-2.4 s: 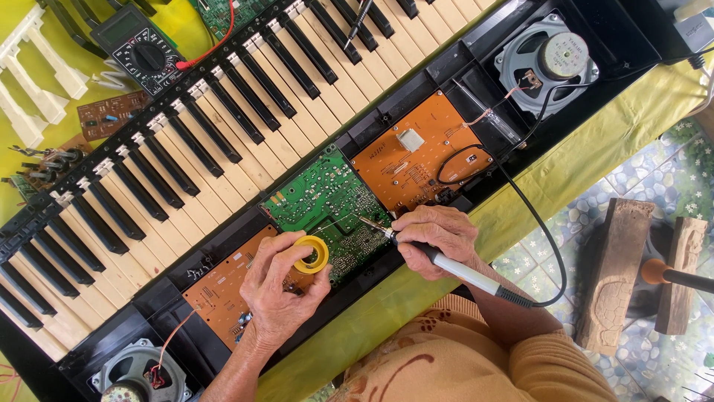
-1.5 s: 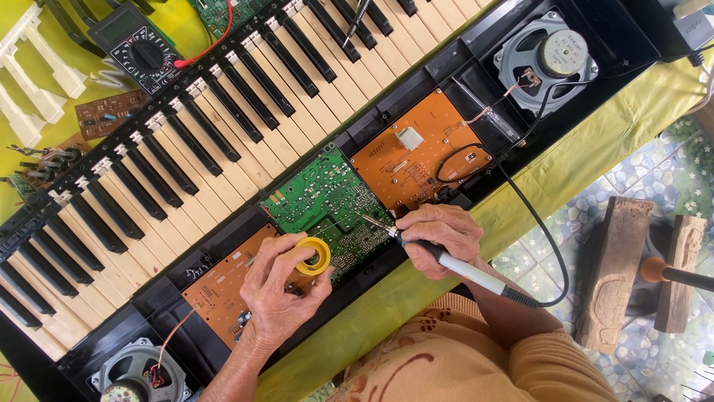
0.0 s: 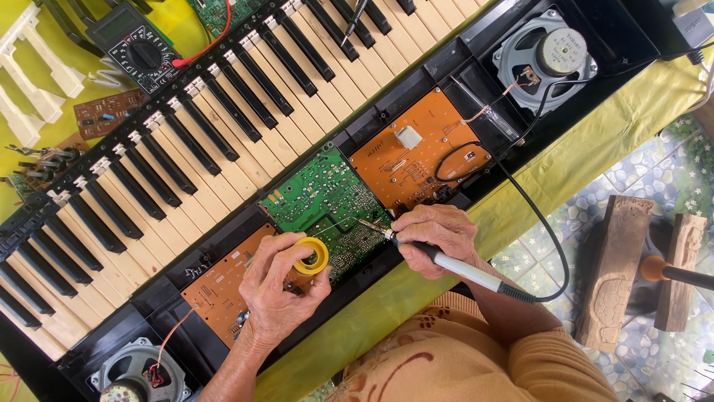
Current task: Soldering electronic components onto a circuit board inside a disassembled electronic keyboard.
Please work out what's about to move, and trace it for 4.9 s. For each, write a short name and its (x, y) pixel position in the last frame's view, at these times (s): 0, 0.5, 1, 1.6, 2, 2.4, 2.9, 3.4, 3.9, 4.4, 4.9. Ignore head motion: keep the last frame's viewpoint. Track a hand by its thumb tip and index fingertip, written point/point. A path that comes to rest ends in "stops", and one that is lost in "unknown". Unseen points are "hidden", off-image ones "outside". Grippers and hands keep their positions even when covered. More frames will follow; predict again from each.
left hand: (320, 258)/(310, 249) (331, 252)/(315, 242) stops
right hand: (402, 243)/(399, 237) (412, 231)/(407, 227) stops

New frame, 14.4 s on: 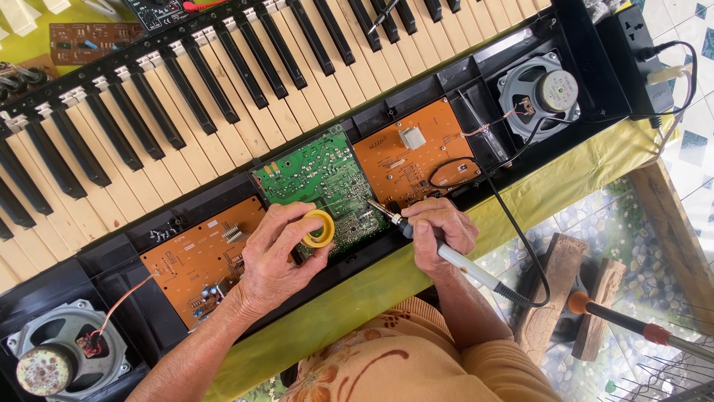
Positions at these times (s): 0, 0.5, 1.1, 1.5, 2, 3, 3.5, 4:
left hand: (328, 234)/(321, 225) (326, 233)/(317, 224) (323, 232)/(316, 223) (323, 231)/(316, 222) (323, 234)/(316, 223) (320, 234)/(314, 225) (320, 234)/(314, 227) (313, 232)/(307, 222)
right hand: (422, 221)/(414, 225) (417, 220)/(410, 225) (415, 221)/(408, 224) (414, 221)/(407, 224) (412, 223)/(407, 224) (413, 225)/(405, 226) (411, 225)/(404, 227) (420, 236)/(411, 221)

